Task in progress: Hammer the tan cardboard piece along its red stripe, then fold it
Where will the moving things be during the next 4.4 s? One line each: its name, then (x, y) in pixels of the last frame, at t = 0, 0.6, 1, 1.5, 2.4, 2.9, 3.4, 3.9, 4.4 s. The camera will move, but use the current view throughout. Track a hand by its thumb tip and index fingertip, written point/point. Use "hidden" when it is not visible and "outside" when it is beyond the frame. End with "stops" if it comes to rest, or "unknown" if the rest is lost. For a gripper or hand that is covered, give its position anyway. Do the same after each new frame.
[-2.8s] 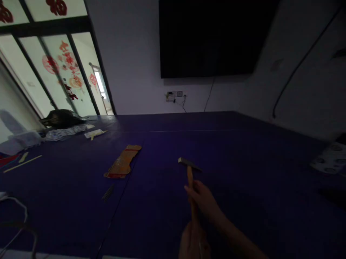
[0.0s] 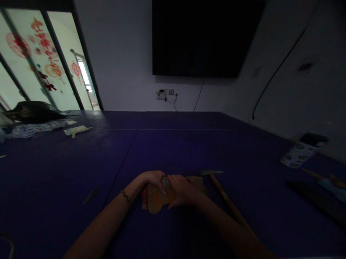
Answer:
tan cardboard piece with red stripes: (172, 192) (175, 190) (174, 187) (173, 185) stops
bunch of thin metal nails: (91, 196) (91, 196) (91, 196) (91, 196) (91, 196) (91, 196) (91, 194) (126, 190) (133, 187)
left hand: (165, 197)/(166, 187) (167, 206)/(170, 186) (165, 202)/(169, 184) (163, 198)/(168, 186) (161, 197)/(165, 188) (160, 197)/(164, 181) (92, 198)/(87, 199) (124, 195)/(124, 196) (134, 192)/(132, 193)
right hand: (167, 212)/(165, 179) (165, 206)/(166, 181) (166, 203)/(166, 178) (166, 199)/(165, 176) (164, 199)/(163, 173) (169, 196)/(166, 175) stops

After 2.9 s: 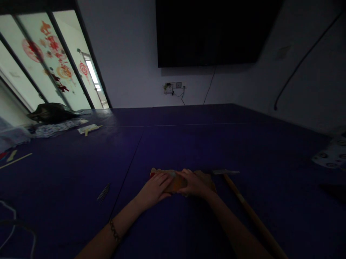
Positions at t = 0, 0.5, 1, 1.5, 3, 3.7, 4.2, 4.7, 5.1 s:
bunch of thin metal nails: (103, 192) (104, 191) (136, 188) (142, 186) (123, 181) (124, 178) (122, 182) (118, 186) (116, 189)
left hand: (169, 196)/(172, 180) (105, 194)/(100, 195) (134, 192)/(134, 192) (143, 189)/(141, 190) (120, 184)/(121, 186) (125, 180)/(124, 178) (127, 180)/(127, 181) (135, 179)/(136, 180) (177, 171)/(178, 170)

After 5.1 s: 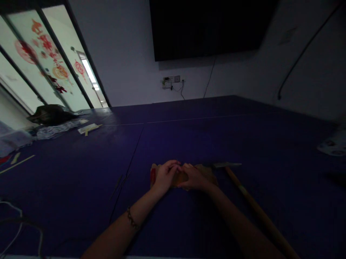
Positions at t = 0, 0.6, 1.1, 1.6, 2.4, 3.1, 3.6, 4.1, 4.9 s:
wooden-handled hammer: (242, 189) (242, 189) (242, 189) (242, 189) (242, 189) (242, 189) (244, 189) (259, 177) (208, 193)
left hand: (178, 166)/(179, 165) (188, 169)/(189, 171) (189, 173)/(192, 175) (189, 173)/(192, 174) (190, 174)/(194, 175) stops
right hand: (178, 188)/(174, 170) (188, 183)/(183, 166) (190, 187)/(186, 167) (190, 188)/(185, 167) (190, 188)/(185, 167) (233, 171)/(229, 167) (250, 201)/(254, 206) (245, 202)/(251, 197) (212, 207)/(206, 207)

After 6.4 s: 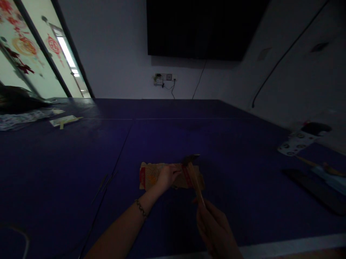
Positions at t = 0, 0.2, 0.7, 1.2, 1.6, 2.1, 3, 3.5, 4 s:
wooden-handled hammer: (197, 189) (199, 190) (198, 190) (214, 198) (219, 198) (217, 199) (214, 198) (204, 199) (204, 198)
left hand: (180, 173)/(182, 174) (180, 173)/(182, 175) (181, 179)/(180, 172) (180, 179)/(182, 170) (144, 177)/(146, 172) (114, 174)/(113, 175) (173, 170)/(176, 170) (177, 171)/(179, 174) (178, 172)/(179, 177)
right hand: (198, 204)/(192, 205) (199, 204)/(194, 205) (199, 204)/(194, 204) (216, 221)/(211, 212) (213, 220)/(212, 211) (212, 217)/(211, 214) (211, 217)/(207, 215) (203, 216)/(201, 216) (204, 217)/(202, 218)

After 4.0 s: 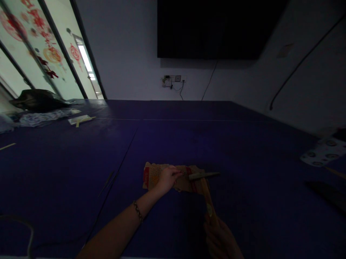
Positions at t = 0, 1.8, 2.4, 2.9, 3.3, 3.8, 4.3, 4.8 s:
wooden-handled hammer: (209, 204) (199, 194) (199, 194) (196, 196) (197, 197) (200, 194) (214, 195) (211, 198)
left hand: (182, 174)/(183, 179) (182, 176)/(183, 179) (182, 176)/(183, 180) (182, 176)/(183, 179) (182, 176)/(183, 178) (182, 176)/(183, 178) (183, 178)/(184, 176) (184, 184)/(181, 169)
right hand: (208, 223)/(205, 224) (194, 219)/(191, 217) (194, 217)/(192, 218) (193, 218)/(192, 220) (193, 219)/(193, 221) (194, 219)/(193, 219) (204, 214)/(206, 208) (205, 211)/(207, 211)

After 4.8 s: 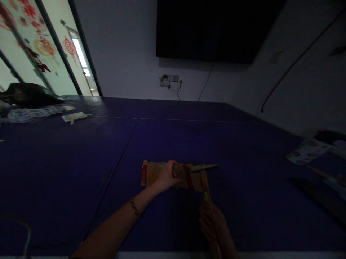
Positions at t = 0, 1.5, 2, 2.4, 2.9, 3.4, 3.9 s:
left hand: (181, 181)/(178, 167) (110, 178)/(108, 182) (109, 180)/(106, 182) (133, 167)/(133, 169) (175, 169)/(175, 172) (176, 173)/(177, 175) (176, 172)/(176, 175)

